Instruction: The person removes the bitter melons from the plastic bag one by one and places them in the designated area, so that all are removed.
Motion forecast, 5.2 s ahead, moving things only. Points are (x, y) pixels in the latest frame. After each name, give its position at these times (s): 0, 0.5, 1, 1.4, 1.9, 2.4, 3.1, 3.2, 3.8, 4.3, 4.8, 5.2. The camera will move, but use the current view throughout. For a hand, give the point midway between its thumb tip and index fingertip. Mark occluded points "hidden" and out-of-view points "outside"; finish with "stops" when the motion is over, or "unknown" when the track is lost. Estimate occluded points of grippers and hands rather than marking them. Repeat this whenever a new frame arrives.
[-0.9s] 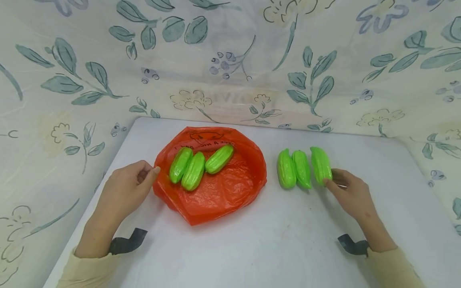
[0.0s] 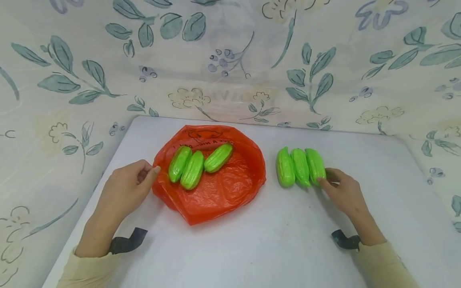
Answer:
right hand: (309, 172) (308, 173) (308, 172) (308, 172) (308, 169) (298, 163) (244, 170) (237, 173) (208, 165) (206, 158) (210, 160) (210, 158)

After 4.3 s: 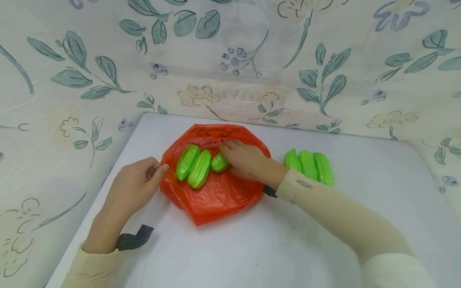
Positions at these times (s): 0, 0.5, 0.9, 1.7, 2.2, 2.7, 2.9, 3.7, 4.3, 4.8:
green bitter melon: (221, 162) (223, 162) (223, 162) (222, 165) (223, 165) (226, 165) (227, 166) (236, 165) (261, 164) (285, 163)
right hand: (213, 157) (217, 160) (217, 158) (216, 163) (218, 164) (221, 166) (222, 168) (229, 169) (253, 171) (275, 165)

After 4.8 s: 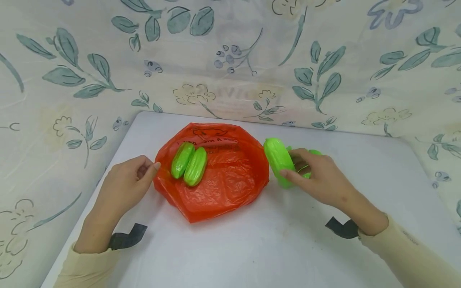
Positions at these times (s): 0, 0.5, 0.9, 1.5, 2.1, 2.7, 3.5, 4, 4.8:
green bitter melon: (279, 162) (292, 171) (295, 184) (290, 203) (289, 208) (288, 208) (289, 216) stops
right hand: (270, 164) (283, 174) (286, 185) (280, 202) (279, 206) (280, 206) (282, 194) (270, 183) (223, 167)

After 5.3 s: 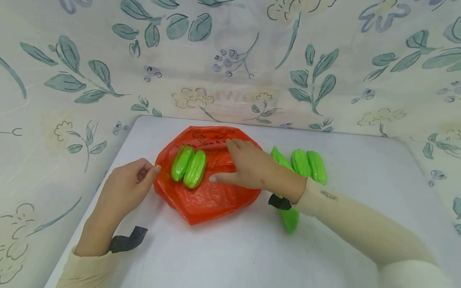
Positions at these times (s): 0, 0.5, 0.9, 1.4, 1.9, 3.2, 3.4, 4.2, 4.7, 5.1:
green bitter melon: (195, 169) (195, 169) (195, 169) (195, 169) (194, 169) (200, 166) (200, 166) (202, 170) (208, 169) (215, 172)
right hand: (207, 160) (203, 164) (192, 175) (189, 176) (185, 171) (193, 169) (195, 170) (198, 176) (206, 178) (214, 181)

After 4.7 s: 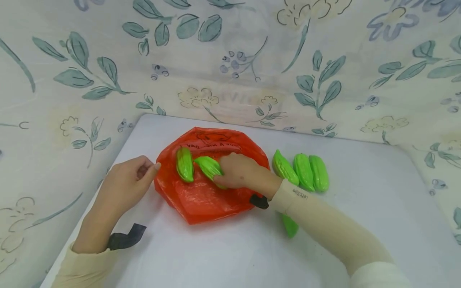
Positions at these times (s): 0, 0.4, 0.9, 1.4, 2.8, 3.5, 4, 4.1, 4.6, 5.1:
green bitter melon: (212, 170) (219, 176) (231, 182) (254, 185) (316, 211) (317, 215) (315, 216) stops
right hand: (209, 179) (218, 182) (226, 184) (247, 186) (301, 209) (303, 212) (301, 214) stops

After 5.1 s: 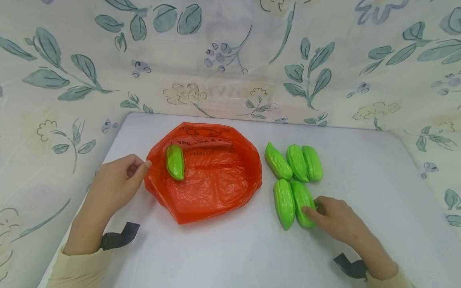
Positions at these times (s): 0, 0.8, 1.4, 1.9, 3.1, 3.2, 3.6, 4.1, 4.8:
green bitter melon: (303, 203) (301, 205) (295, 217) stops
right hand: (294, 208) (295, 203) (293, 196) (281, 193) (219, 187) (214, 184) (195, 180) (181, 170) (168, 161)

